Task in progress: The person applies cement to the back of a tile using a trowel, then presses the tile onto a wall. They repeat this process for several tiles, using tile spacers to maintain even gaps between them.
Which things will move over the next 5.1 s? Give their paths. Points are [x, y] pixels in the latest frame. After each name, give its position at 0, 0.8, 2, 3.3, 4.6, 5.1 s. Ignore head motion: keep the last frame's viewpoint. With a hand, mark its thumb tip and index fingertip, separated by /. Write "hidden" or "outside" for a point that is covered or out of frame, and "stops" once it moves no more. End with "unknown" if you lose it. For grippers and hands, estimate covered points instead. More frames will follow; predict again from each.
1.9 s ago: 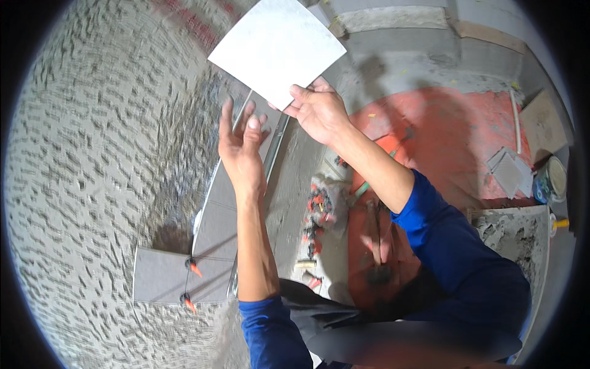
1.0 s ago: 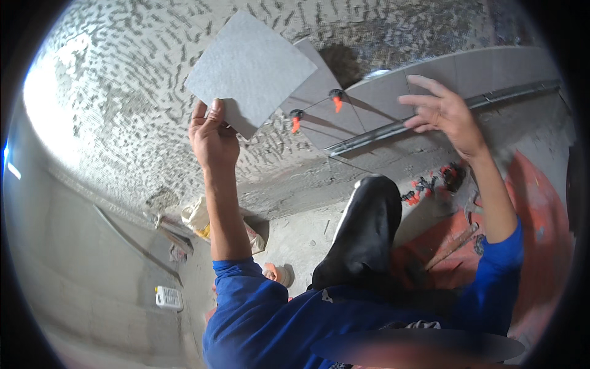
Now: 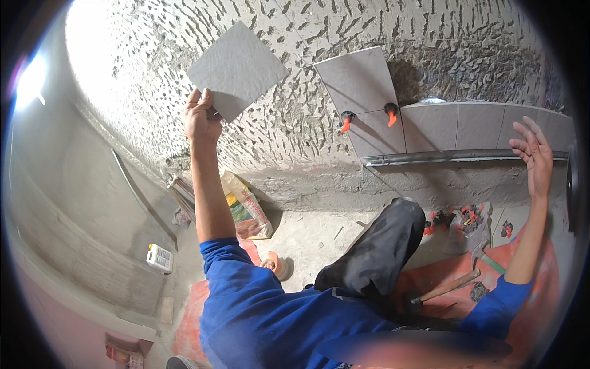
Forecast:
square grey ceramic tile: [237, 71] [345, 92] [401, 81] [134, 132] [409, 121] [458, 154]
left hand: [206, 91]/[205, 84] [312, 59]/[314, 50] [349, 84]/[350, 77] [148, 156]/[111, 152] [343, 121]/[365, 119] [423, 128]/[431, 129]
right hand: [531, 133]/[523, 118] [466, 136]/[455, 119] [449, 115]/[437, 114] [538, 130]/[528, 112] [359, 236]/[363, 169] [543, 145]/[546, 128]

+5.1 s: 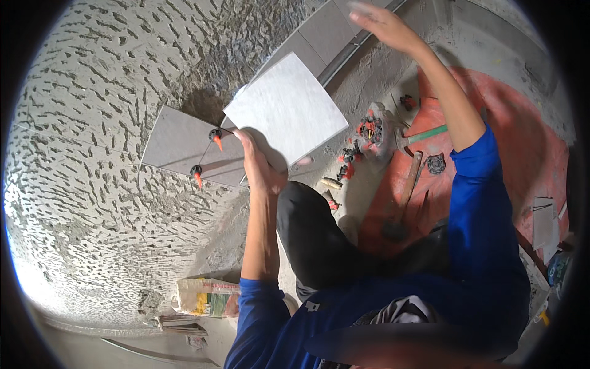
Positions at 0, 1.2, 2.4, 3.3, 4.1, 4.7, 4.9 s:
square grey ceramic tile: [287, 111] [231, 76] [210, 83] [208, 83] [208, 84] [211, 82] [241, 73]
left hand: [234, 131]/[255, 116] [176, 89]/[170, 66] [175, 85]/[171, 74] [183, 75]/[179, 72] [182, 79]/[191, 61] [179, 71]/[179, 42] [159, 82]/[147, 60]
right hand: [352, 18]/[345, 4] [258, 62]/[250, 55] [242, 54]/[241, 44] outside [291, 34]/[286, 15] [222, 64]/[225, 57] [257, 53]/[253, 46]

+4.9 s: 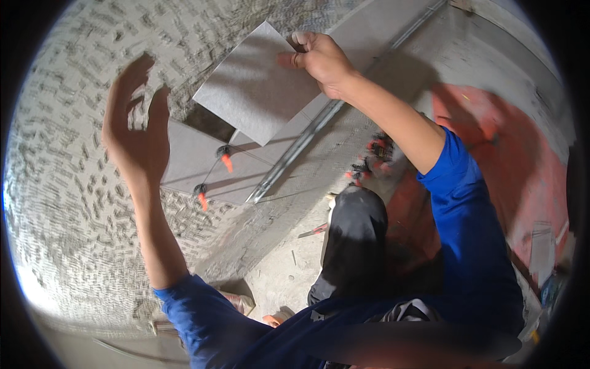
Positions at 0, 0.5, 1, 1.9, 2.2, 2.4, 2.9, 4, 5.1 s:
square grey ceramic tile: [258, 83] [524, 125] [530, 266] [496, 235] [499, 243] [497, 238] [495, 240] [496, 250] [505, 285]
blue-handled trowel: hidden hidden [464, 368] [434, 358] outside [461, 358] [449, 356] [468, 346] [455, 358]
left hand: [162, 92]/[147, 63] [471, 103]/[511, 150] [527, 233]/[530, 242] [498, 215]/[498, 222] [503, 220]/[502, 228] [501, 217]/[499, 221] [498, 217]/[498, 226] [498, 223]/[500, 236] [516, 258]/[516, 265]
right hand: [280, 62]/[274, 52] [541, 148]/[547, 152] [526, 304]/[533, 297] [421, 365]/[425, 368] outside [448, 363]/[452, 363] [439, 359]/[435, 364] [458, 344]/[458, 343] [440, 363]/[447, 365]

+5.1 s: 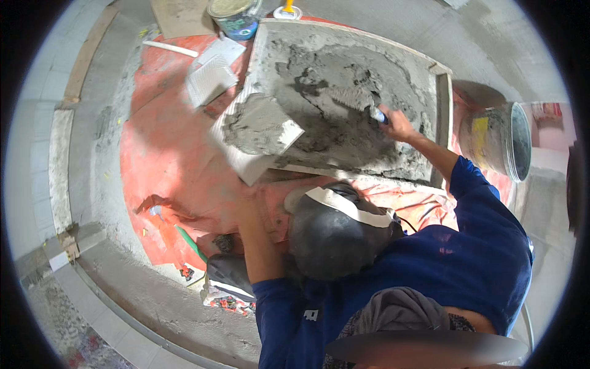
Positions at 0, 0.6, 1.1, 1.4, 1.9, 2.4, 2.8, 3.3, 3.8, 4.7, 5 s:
square grey ceramic tile: [256, 137] [236, 161] [233, 172] [240, 164] [237, 168] [238, 175] [264, 141] [273, 123] [254, 129] [241, 143] [237, 162]
blue-handled trowel: [365, 108] [327, 72] [358, 116] [359, 109] [344, 111] [347, 117] [357, 91] [312, 107] [345, 88] [289, 89] [251, 100]
left hand: [222, 153]/[230, 136] [202, 179]/[206, 163] [211, 187]/[205, 174] [212, 184]/[209, 170] [214, 180]/[222, 174] [211, 190]/[216, 176] [225, 151]/[239, 136] [224, 135]/[242, 116] [216, 146]/[232, 127] [204, 163]/[221, 136] [203, 186]/[215, 154]
right hand: [380, 124]/[377, 112] [347, 84]/[343, 73] [365, 120]/[369, 126] [370, 118]/[373, 119] [355, 118]/[355, 112] [360, 121]/[361, 123] [381, 103]/[374, 100] [330, 113]/[319, 98] [370, 106]/[360, 104] [338, 68]/[305, 63] [287, 87]/[260, 74]

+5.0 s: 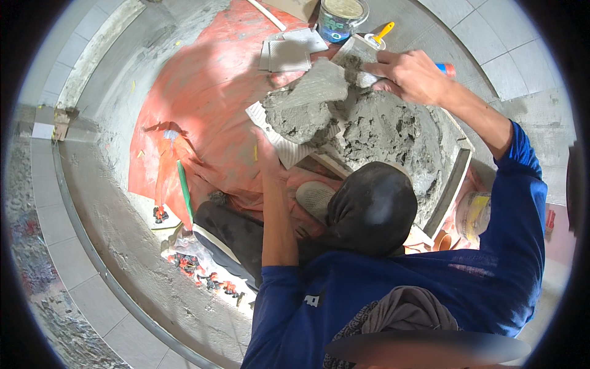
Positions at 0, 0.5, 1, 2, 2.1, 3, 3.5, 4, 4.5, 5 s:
square grey ceramic tile: [292, 125] [284, 117] [276, 112] [295, 95] [296, 95] [306, 102] [319, 106] [316, 117] [323, 123] [291, 119]
blue-handled trowel: [348, 79] [332, 114] [338, 125] [358, 116] [357, 118] [399, 106] [408, 91] [367, 83] [379, 102] [417, 125]
left hand: [250, 127]/[274, 109] [248, 130]/[267, 111] [245, 129]/[263, 101] [257, 110]/[280, 86] [259, 108]/[282, 85] [300, 118]/[290, 96] [276, 106]/[303, 91] [277, 115]/[303, 101] [282, 118]/[307, 106] [262, 122]/[270, 113]
right hand: [380, 85]/[367, 66] [357, 103]/[349, 94] [361, 115]/[365, 131] [384, 137]/[382, 118] [382, 139]/[380, 119] [412, 134]/[415, 118] [435, 109]/[426, 91] [397, 94]/[380, 75] [408, 104]/[399, 96] [430, 137]/[427, 125]

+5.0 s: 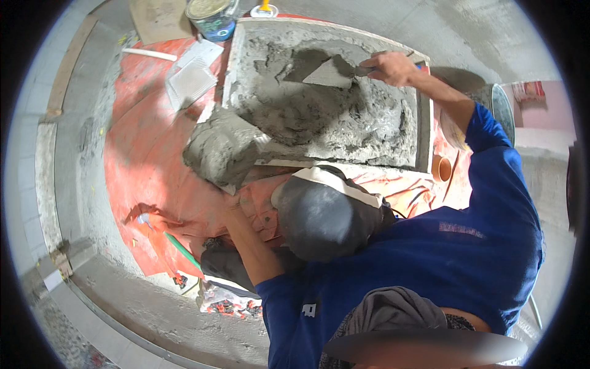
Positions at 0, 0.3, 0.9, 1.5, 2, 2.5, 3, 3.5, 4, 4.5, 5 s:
square grey ceramic tile: [223, 148] [221, 149] [232, 150] [248, 138] [230, 122] [229, 123] [214, 117] [203, 113] [213, 112] [208, 109] [188, 131]
blue-handled trowel: [350, 72] [340, 82] [330, 97] [313, 79] [293, 74] [289, 93] [312, 101] [304, 124] [261, 92] [293, 108] [343, 117]
left hand: [199, 170]/[203, 153] [200, 167]/[196, 153] [203, 168]/[213, 149] [207, 148]/[220, 128] [195, 148]/[209, 122] [202, 146]/[210, 120] [192, 149]/[201, 125] [181, 147]/[188, 119] [191, 142]/[196, 112] [187, 142]/[191, 115] [169, 167]/[167, 144]
right hand: [370, 78]/[361, 65] [361, 89]/[352, 83] [351, 104]/[344, 96] [342, 83]/[323, 67] [336, 76]/[308, 60] [324, 107]/[305, 87] [339, 126]/[333, 111] [333, 133]/[325, 122] [324, 86]/[277, 82] [328, 116]/[308, 99] [365, 127]/[358, 113]

